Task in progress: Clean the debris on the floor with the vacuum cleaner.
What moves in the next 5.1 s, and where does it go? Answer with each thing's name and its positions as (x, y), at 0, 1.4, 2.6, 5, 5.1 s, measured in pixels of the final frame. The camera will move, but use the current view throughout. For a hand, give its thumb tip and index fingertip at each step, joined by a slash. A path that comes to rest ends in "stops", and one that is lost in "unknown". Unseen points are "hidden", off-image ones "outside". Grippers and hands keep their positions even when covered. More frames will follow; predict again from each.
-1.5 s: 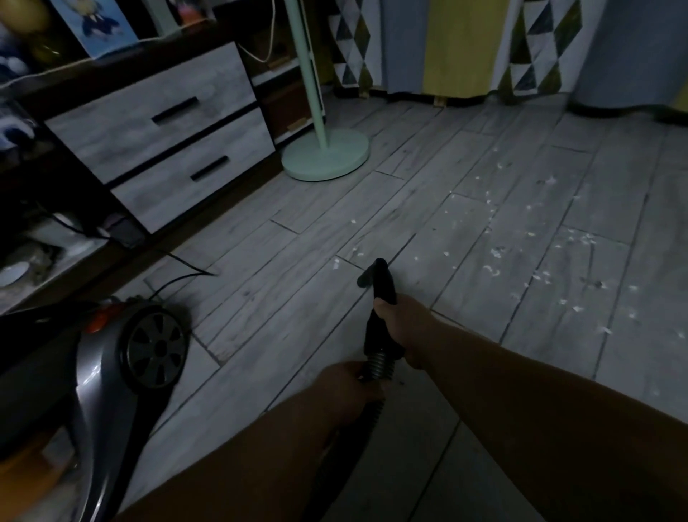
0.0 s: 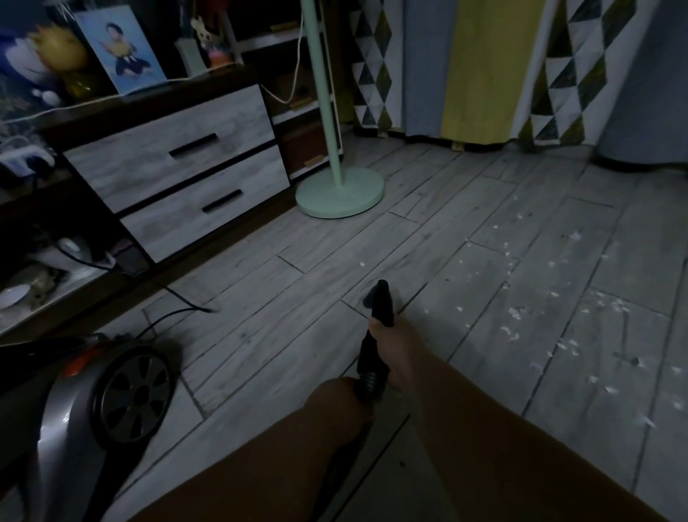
black vacuum hose with handle and nozzle: (373, 355) (411, 364) (397, 372) (448, 431) (468, 458)
left hand: (367, 391)/(357, 385) (431, 407)/(403, 364) (415, 406)/(399, 390) unknown
right hand: (370, 318)/(374, 322) (407, 324)/(413, 329) (392, 330)/(401, 322) (448, 377)/(461, 364) (461, 391)/(470, 380)

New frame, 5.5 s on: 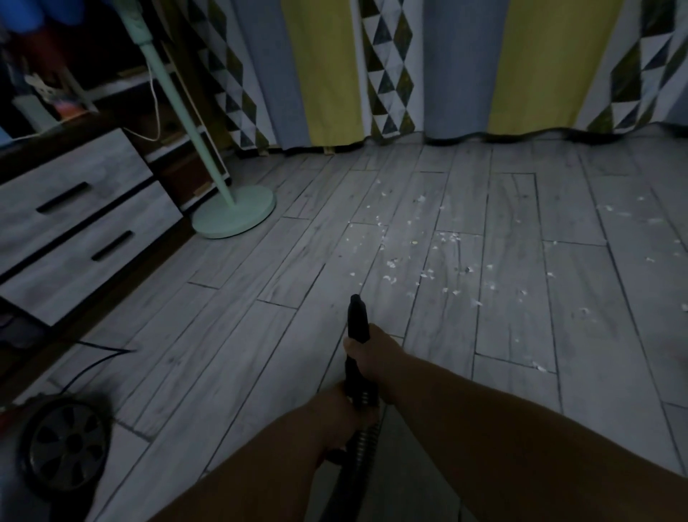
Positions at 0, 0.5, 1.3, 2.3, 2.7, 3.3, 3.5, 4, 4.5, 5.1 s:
black vacuum hose with handle and nozzle: (357, 375) (361, 369) (364, 337) (358, 321) (354, 320) (361, 326) (363, 330) (382, 347) (399, 364) (420, 370)
left hand: (379, 407)/(374, 394) (383, 396)/(367, 371) (376, 360)/(365, 334) (369, 339)/(349, 313) (362, 334)/(349, 312) (362, 352)/(350, 321) (364, 357)/(353, 325) (381, 377)/(370, 340) (396, 400)/(387, 358) (417, 407)/(409, 364)
right hand: (344, 338)/(355, 332) (354, 329)/(369, 325) (364, 304)/(370, 303) (359, 291)/(365, 289) (352, 292)/(357, 296) (361, 294)/(364, 303) (363, 297)/(368, 303) (381, 311)/(388, 315) (404, 325)/(411, 329) (425, 331)/(432, 335)

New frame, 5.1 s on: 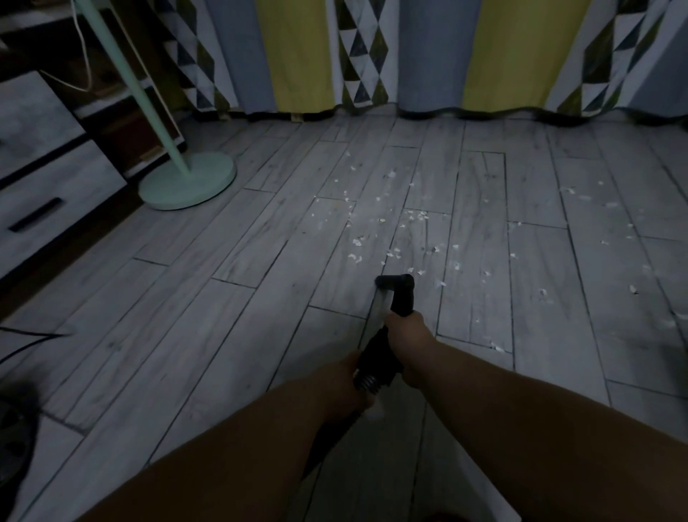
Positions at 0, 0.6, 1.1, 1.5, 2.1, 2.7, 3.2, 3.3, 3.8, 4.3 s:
black vacuum hose with handle and nozzle: (378, 355) (384, 340) (379, 332) (381, 327) (380, 309) (357, 309) (346, 309) (344, 304) (357, 293) (359, 286)
left hand: (373, 395)/(368, 349) (381, 375)/(371, 333) (377, 366)/(369, 324) (377, 359)/(368, 318) (377, 332)/(366, 297) (354, 332)/(345, 299) (343, 331)/(334, 298) (343, 328)/(331, 298) (355, 313)/(348, 290) (357, 303)/(348, 281)
right hand: (386, 314)/(394, 318) (391, 304)/(401, 304) (388, 296)/(397, 295) (392, 290)/(402, 292) (389, 274)/(397, 275) (366, 275)/(374, 276) (355, 275)/(362, 276) (354, 272)/(361, 273) (373, 257)/(380, 262) (372, 251)/(378, 255)

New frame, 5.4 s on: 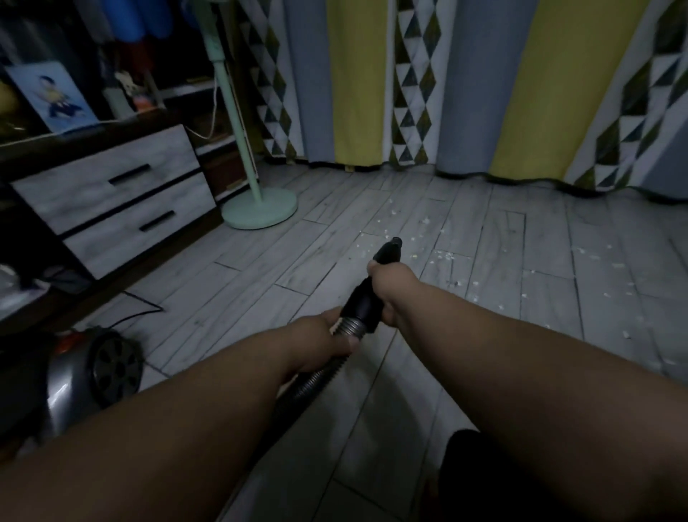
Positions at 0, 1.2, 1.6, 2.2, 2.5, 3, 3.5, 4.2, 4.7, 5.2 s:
black vacuum hose with handle and nozzle: (364, 303) (494, 408) (498, 389) (487, 369) (491, 350) (463, 348) (491, 338) (475, 320) (460, 321) (495, 337)
left hand: (359, 338)/(353, 305) (482, 437)/(483, 404) (481, 411)/(489, 379) (478, 393)/(476, 364) (486, 367)/(480, 347) (456, 373)/(451, 351) (485, 358)/(486, 351) (459, 346)/(451, 338) (444, 347)/(435, 341) (474, 364)/(466, 357)
right hand: (366, 263)/(378, 274) (514, 373)/(512, 379) (516, 361)/(519, 373) (494, 342)/(495, 347) (500, 319)/(500, 344) (470, 327)/(471, 325) (497, 320)/(499, 318) (480, 305)/(481, 303) (464, 301)/(466, 302) (502, 312)/(502, 321)

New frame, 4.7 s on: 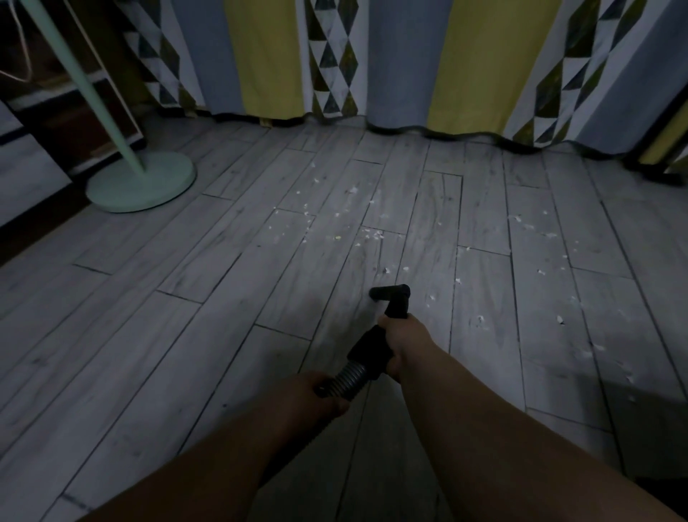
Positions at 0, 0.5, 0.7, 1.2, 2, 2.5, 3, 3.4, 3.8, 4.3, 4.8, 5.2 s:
black vacuum hose with handle and nozzle: (372, 351) (414, 375) (428, 383) (437, 375) (432, 357) (459, 379) (500, 393) (469, 369) (412, 333) (373, 323) (327, 357) (297, 384)
left hand: (346, 402)/(339, 386) (383, 428)/(377, 407) (396, 435)/(391, 413) (406, 423)/(400, 405) (403, 400)/(401, 388) (430, 420)/(426, 403) (468, 430)/(465, 415) (439, 409)/(438, 394) (385, 369)/(385, 357) (348, 361)/(345, 347) (295, 404)/(296, 390) (249, 459)/(248, 415)
right hand: (378, 320)/(384, 317) (424, 338)/(426, 343) (440, 344)/(439, 354) (445, 350)/(451, 343) (438, 330)/(447, 324) (468, 352)/(473, 346) (511, 364)/(510, 365) (478, 344)/(481, 337) (420, 309)/(423, 303) (381, 298)/(383, 295) (338, 316)/(341, 328) (306, 347)/(309, 350)

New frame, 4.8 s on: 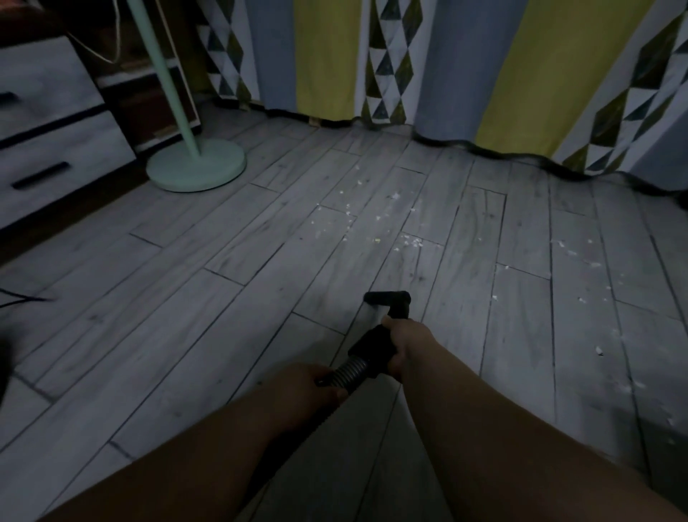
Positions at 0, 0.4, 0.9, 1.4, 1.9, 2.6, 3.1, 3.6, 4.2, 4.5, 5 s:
black vacuum hose with handle and nozzle: (373, 350) (351, 369) (505, 421) (514, 361) (529, 336) (565, 414) (564, 411) (565, 398) (568, 387) (599, 429) (611, 439)
left hand: (344, 388)/(343, 376) (310, 429)/(304, 391) (448, 487)/(443, 442) (452, 413)/(450, 378) (477, 363)/(476, 345) (495, 422)/(508, 405) (493, 416)/(501, 404) (502, 413)/(502, 398) (513, 406)/(512, 391) (528, 440)/(530, 423) (550, 442)/(556, 432)
right hand: (386, 313)/(385, 325) (362, 336)/(359, 340) (522, 384)/(504, 360) (526, 336)/(522, 328) (548, 321)/(552, 319) (596, 404)/(608, 412) (592, 401)/(596, 409) (592, 386)/(597, 390) (597, 375)/(606, 378) (633, 417)/(644, 425) (655, 434)/(670, 446)

